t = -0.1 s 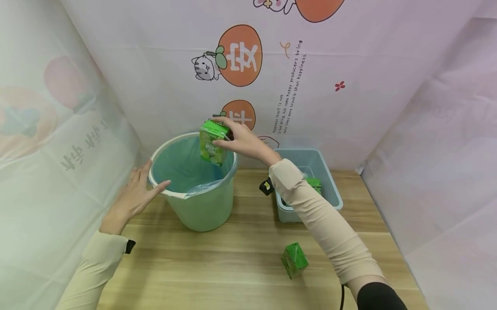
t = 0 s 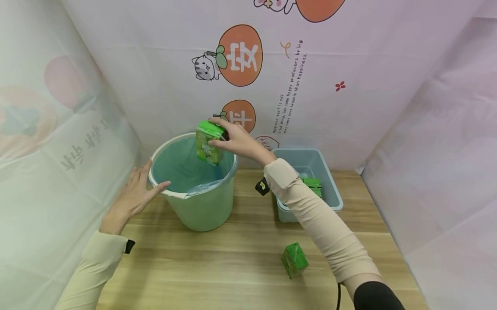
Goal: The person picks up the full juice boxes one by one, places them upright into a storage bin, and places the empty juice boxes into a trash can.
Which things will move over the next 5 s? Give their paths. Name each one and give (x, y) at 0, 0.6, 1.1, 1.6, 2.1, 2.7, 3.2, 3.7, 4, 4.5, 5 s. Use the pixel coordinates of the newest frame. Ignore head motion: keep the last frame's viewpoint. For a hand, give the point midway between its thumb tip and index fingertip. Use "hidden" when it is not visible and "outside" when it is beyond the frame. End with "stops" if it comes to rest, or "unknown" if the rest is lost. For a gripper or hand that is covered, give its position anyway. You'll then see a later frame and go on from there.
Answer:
green juice box: (209, 143) (196, 152) (192, 155) (193, 156) hidden hidden hidden hidden hidden hidden hidden
right hand: (213, 132) (199, 141) (196, 145) (197, 146) (197, 146) (206, 149) (222, 150) (239, 154) (250, 159) (264, 175) (273, 191)

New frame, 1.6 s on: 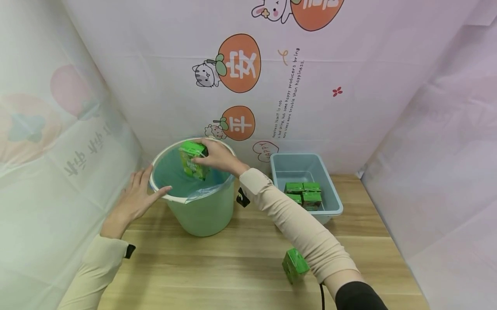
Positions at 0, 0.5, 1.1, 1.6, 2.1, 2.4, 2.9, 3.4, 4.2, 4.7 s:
right hand: (197, 151) (197, 151) (206, 153) (222, 154) (239, 158) (249, 163) (263, 179) (272, 194) (282, 209) (289, 223)

